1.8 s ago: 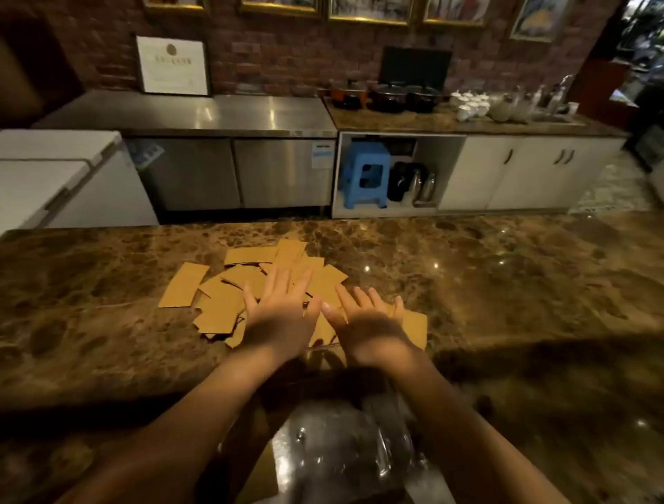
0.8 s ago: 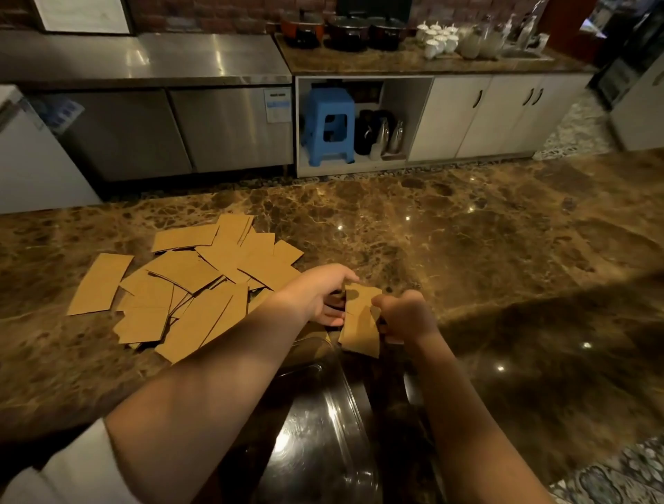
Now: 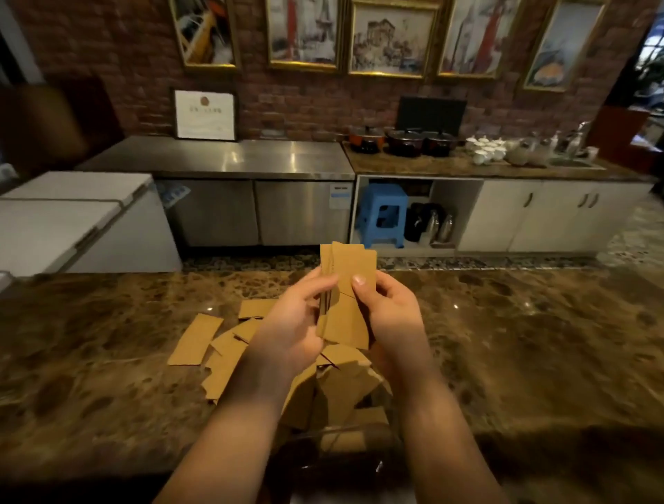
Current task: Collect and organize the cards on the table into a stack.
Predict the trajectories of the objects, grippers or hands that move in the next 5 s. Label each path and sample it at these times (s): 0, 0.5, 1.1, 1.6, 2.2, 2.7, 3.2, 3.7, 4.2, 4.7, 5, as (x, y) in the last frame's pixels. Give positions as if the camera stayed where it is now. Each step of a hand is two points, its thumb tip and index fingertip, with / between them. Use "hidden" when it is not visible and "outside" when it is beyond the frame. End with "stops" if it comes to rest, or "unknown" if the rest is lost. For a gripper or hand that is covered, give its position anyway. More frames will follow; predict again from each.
stack of brown cardboard cards: (347, 293) (271, 293) (281, 297) (279, 339) (240, 343) (262, 344) (256, 336) (251, 319) (251, 316) (261, 344) (261, 335)
bunch of brown cardboard cards: hidden hidden hidden hidden (331, 342) (335, 337) (365, 304) (319, 305) (319, 300) (307, 313) (327, 282)
left hand: (338, 276)/(348, 264) (258, 285)/(272, 255) (286, 278)/(305, 270) (310, 356)/(283, 293) (236, 316)/(246, 300) (260, 314)/(270, 306) (256, 310)/(263, 301) (272, 289)/(274, 272) (279, 319)/(267, 271) (283, 323)/(294, 286) (273, 299)/(286, 286)
right hand: (356, 277)/(344, 277) (332, 271)/(322, 275) (307, 276)/(305, 274) (288, 317)/(298, 291) (326, 355)/(355, 333) (333, 358)/(352, 347) (379, 289)/(385, 288) (337, 289)/(335, 286) (344, 285)/(336, 283) (320, 299)/(312, 292) (344, 280)/(340, 275)

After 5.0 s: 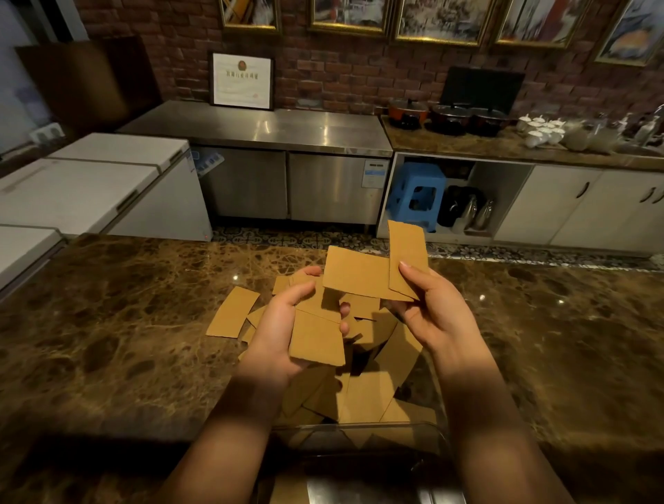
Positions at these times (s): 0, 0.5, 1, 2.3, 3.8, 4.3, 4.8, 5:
stack of brown cardboard cards: (316, 324) (313, 311) (324, 304) (314, 284) (318, 321) (329, 294) (305, 322) (290, 325)
bunch of brown cardboard cards: (382, 268) (348, 276) (348, 282) (382, 291) (377, 248) hidden hidden hidden
left hand: (320, 282)/(334, 268) (312, 267)/(308, 248) (302, 257)/(316, 254) (320, 264)/(294, 230) (323, 274)/(332, 269) unknown
right hand: (396, 266)/(392, 260) (361, 289)/(352, 285) (350, 300)/(345, 279) (366, 298)/(361, 290) (378, 255)/(376, 240) (347, 289)/(337, 278) (349, 305)/(341, 274) (369, 339)/(390, 304)

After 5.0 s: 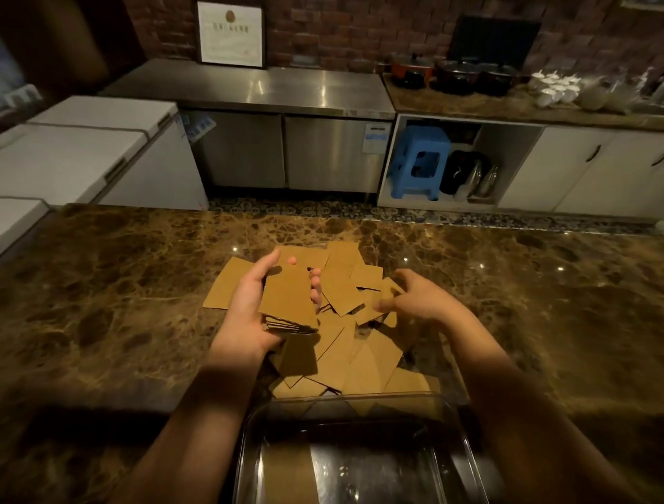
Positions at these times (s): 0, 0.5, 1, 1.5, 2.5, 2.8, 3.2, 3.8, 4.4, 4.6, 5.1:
stack of brown cardboard cards: (289, 296) (298, 298) (311, 289) (320, 305) (311, 274) (317, 274) (315, 269) (307, 280) (282, 277) (288, 274) (282, 275)
bunch of brown cardboard cards: (373, 358) (379, 344) (421, 228) (370, 225) hidden hidden hidden hidden hidden hidden hidden
bunch of brown cardboard cards: (341, 275) (341, 275) hidden hidden hidden hidden hidden hidden (341, 281) (336, 284) (371, 264)
left hand: (289, 248)/(309, 260) (303, 255)/(314, 261) (317, 241)/(333, 250) (328, 241)/(339, 236) (301, 226)/(313, 222) (306, 218)/(323, 215) (316, 210)/(333, 208) (298, 248)/(314, 236) (273, 231)/(285, 232) (278, 232)/(290, 229) (270, 235)/(276, 226)
right hand: (372, 309)/(394, 272) (384, 319)/(395, 299) (417, 228)/(426, 205) (380, 207)/(391, 192) (385, 233)/(396, 214) (393, 231)/(402, 215) (342, 299)/(321, 269) (312, 313)/(306, 260) (322, 252)/(347, 269) (321, 255)/(348, 260) (380, 238)/(378, 233)

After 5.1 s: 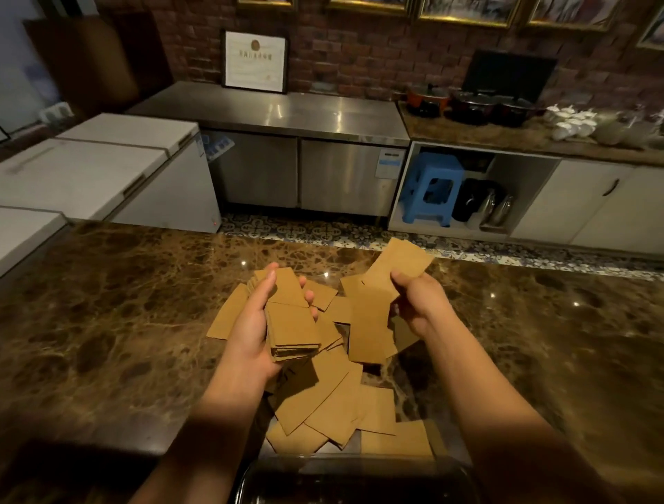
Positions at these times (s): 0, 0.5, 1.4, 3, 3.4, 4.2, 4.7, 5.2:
stack of brown cardboard cards: (289, 312) (328, 313) (324, 337) (281, 324) (310, 330) (326, 332) (311, 328) (324, 334)
bunch of brown cardboard cards: (382, 298) (394, 292) hidden hidden hidden hidden hidden hidden
bunch of brown cardboard cards: hidden hidden hidden (379, 301) (362, 321) (361, 351) (410, 293) (387, 320)
left hand: (280, 271)/(287, 260) (309, 269)/(329, 255) (324, 306)/(333, 276) (273, 296)/(284, 271) (301, 293)/(320, 274) (327, 314)/(336, 272) (312, 314)/(322, 267) (316, 294)/(327, 272)
right hand: (393, 275)/(391, 269) (404, 295)/(398, 278) (320, 339)/(344, 287) (377, 305)/(377, 299) (367, 316)/(355, 308) (369, 353)/(349, 345) (407, 304)/(424, 267) (393, 319)/(393, 278)

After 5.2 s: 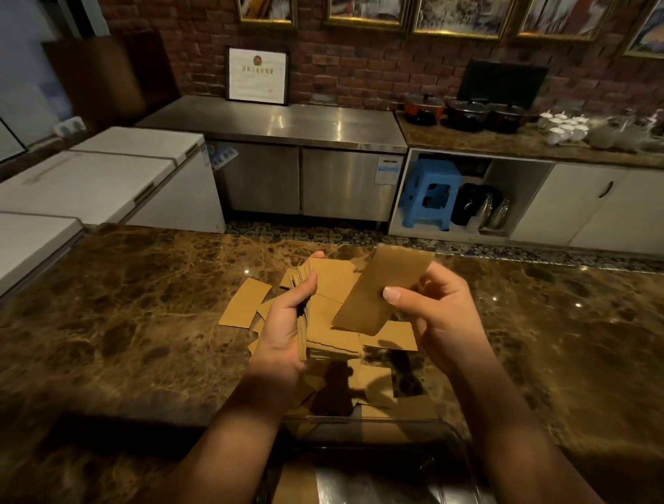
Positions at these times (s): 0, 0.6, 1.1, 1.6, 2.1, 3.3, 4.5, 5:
stack of brown cardboard cards: (327, 309) (345, 299) (387, 291) (458, 320) (451, 344) (454, 351) (441, 346) (466, 319)
left hand: (320, 273)/(329, 255) (337, 273)/(346, 248) (393, 279)/(387, 240) (465, 315)/(438, 260) (443, 303)/(444, 321) (439, 283)/(452, 286) (442, 314)/(452, 299) (465, 294)/(456, 272)
right hand: (385, 288)/(385, 255) (371, 305)/(349, 303) (422, 293)/(406, 279) (465, 333)/(489, 311) (460, 340)/(475, 328) (525, 329)/(503, 310) (427, 350)/(457, 304) (457, 321)/(470, 302)

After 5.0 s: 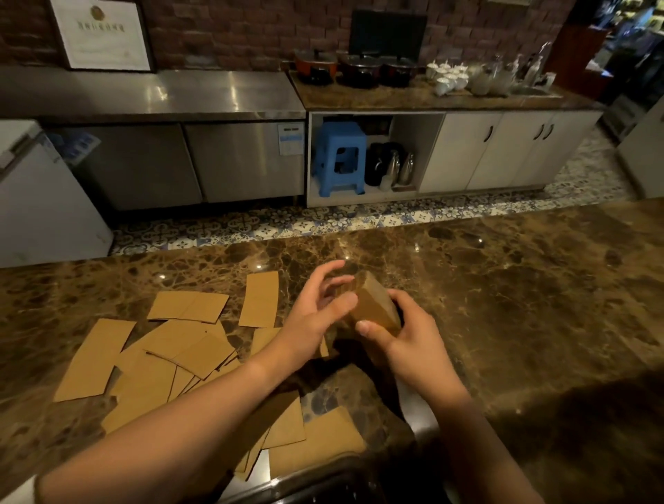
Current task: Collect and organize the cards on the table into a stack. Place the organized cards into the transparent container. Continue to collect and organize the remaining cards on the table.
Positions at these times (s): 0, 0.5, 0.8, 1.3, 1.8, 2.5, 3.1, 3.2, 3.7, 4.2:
stack of brown cardboard cards: (373, 307) (353, 403) outside outside outside outside outside stops
bunch of brown cardboard cards: (222, 392) (222, 392) (222, 392) (222, 392) (222, 392) (222, 392) (236, 393) (240, 395) (254, 377) (244, 291)
left hand: (357, 293)/(349, 264) (313, 431)/(304, 345) outside outside outside outside (215, 434)/(194, 388) (223, 426)/(195, 381) (210, 369)/(196, 364) (180, 318)/(219, 291)
right hand: (357, 322)/(368, 296) (328, 432)/(324, 332) outside outside outside outside (225, 392)/(248, 406) (213, 404)/(240, 415) (255, 360)/(248, 356) (254, 273)/(241, 260)

